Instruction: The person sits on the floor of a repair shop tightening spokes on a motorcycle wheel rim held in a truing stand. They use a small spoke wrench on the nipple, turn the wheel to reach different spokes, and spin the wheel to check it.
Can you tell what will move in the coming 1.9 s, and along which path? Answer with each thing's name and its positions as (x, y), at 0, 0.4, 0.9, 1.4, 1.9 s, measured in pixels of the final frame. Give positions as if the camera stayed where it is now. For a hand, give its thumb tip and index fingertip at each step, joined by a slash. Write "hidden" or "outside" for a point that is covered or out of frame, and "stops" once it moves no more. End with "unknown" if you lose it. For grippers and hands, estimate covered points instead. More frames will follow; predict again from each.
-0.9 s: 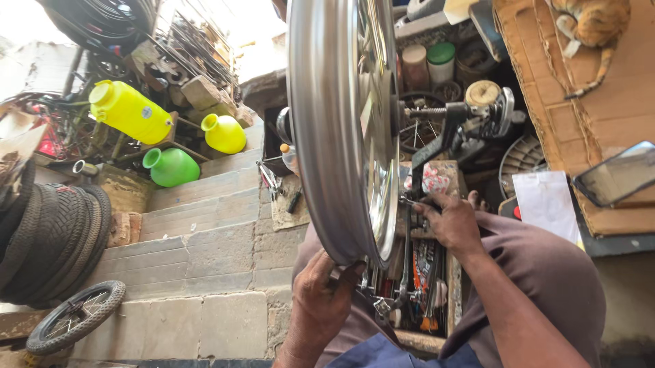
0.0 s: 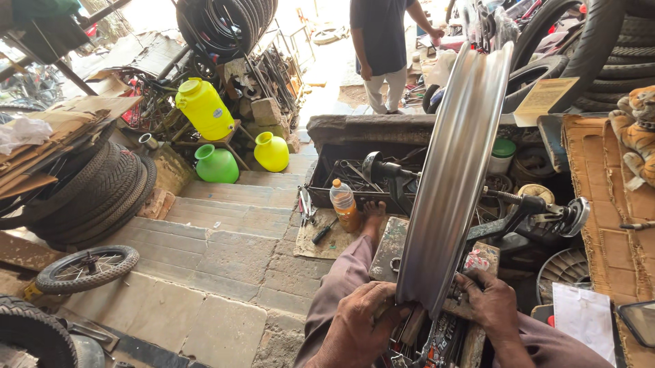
chrome spoked motorcycle wheel rim: (456, 176) (455, 177) (455, 174) (436, 184) (425, 189)
left hand: (405, 310)/(405, 293) (405, 308)/(405, 295) (405, 309)/(406, 295) (395, 312)/(397, 301) (398, 316)/(397, 305)

